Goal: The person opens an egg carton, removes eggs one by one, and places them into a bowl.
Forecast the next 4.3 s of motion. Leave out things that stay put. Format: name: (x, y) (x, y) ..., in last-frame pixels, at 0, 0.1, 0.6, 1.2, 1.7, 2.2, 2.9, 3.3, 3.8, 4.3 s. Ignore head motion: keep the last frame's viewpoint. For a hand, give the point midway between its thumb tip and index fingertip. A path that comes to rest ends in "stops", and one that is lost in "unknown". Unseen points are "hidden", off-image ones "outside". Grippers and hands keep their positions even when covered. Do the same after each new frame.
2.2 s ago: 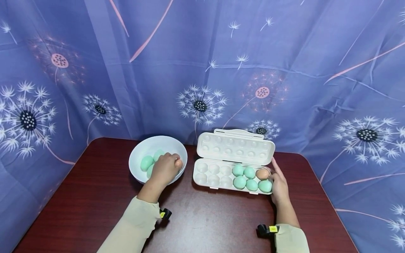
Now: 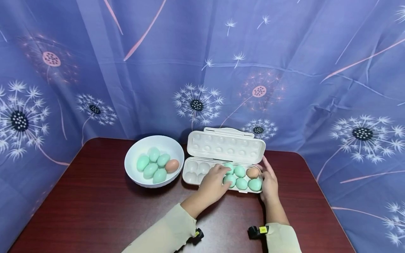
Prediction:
mint green egg: (230, 181) (230, 180) (231, 180) (231, 180) (231, 180) (231, 179) (219, 171) (207, 170) (191, 164) (173, 158)
left hand: (233, 176) (235, 176) (236, 179) (235, 180) (235, 179) (236, 177) (225, 169) (212, 168) (196, 162) (177, 155)

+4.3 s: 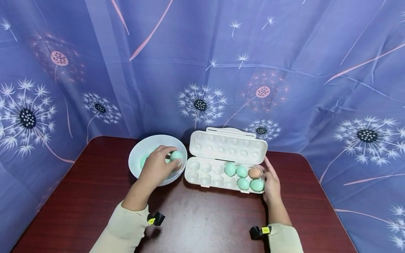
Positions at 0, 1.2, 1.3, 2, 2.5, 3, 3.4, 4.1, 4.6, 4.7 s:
mint green egg: (177, 157) (173, 168) (174, 168) (174, 169) stops
left hand: (181, 155) (177, 169) (178, 169) (179, 169) (179, 170) (179, 169) (182, 159) (199, 155) (220, 162) (222, 163)

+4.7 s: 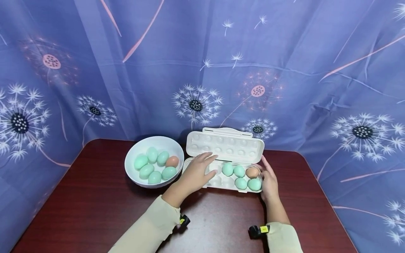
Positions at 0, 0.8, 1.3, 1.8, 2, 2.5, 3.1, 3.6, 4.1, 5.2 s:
mint green egg: (228, 169) (228, 170) (228, 170) (229, 170) (229, 169) (229, 169) (221, 165) (212, 164) (197, 162) (168, 153)
left hand: (219, 163) (231, 167) (232, 168) (232, 169) (232, 169) (233, 169) (225, 165) (216, 164) (202, 161) (173, 152)

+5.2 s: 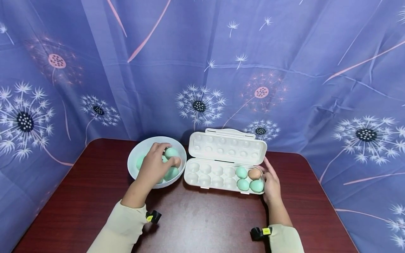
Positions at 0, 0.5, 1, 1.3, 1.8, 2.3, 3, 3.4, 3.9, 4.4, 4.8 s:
mint green egg: (171, 153) (164, 156) (161, 161) (161, 163) stops
left hand: (176, 152) (166, 155) (164, 160) (165, 161) (165, 162) (162, 161) (161, 160) (163, 157) (172, 153) (190, 156) (205, 162)

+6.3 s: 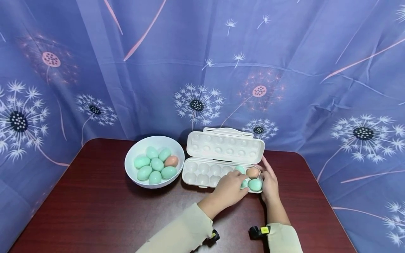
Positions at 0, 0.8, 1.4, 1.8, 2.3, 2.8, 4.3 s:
mint green egg: (244, 183) (243, 185) (243, 184) (243, 184) (243, 182) (239, 174) (187, 147)
left hand: (250, 182) (247, 183) (247, 183) (246, 182) (247, 180) (243, 174) (190, 145)

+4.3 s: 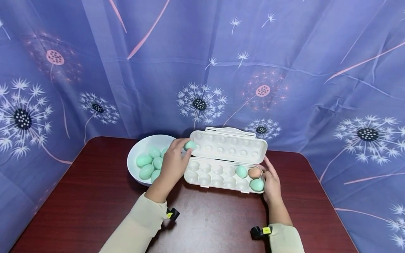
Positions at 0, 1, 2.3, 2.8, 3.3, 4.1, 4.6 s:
mint green egg: (190, 146) (173, 148) (175, 153) stops
left hand: (193, 144) (176, 145) (178, 152) (178, 152) (179, 148) (204, 152) (220, 160)

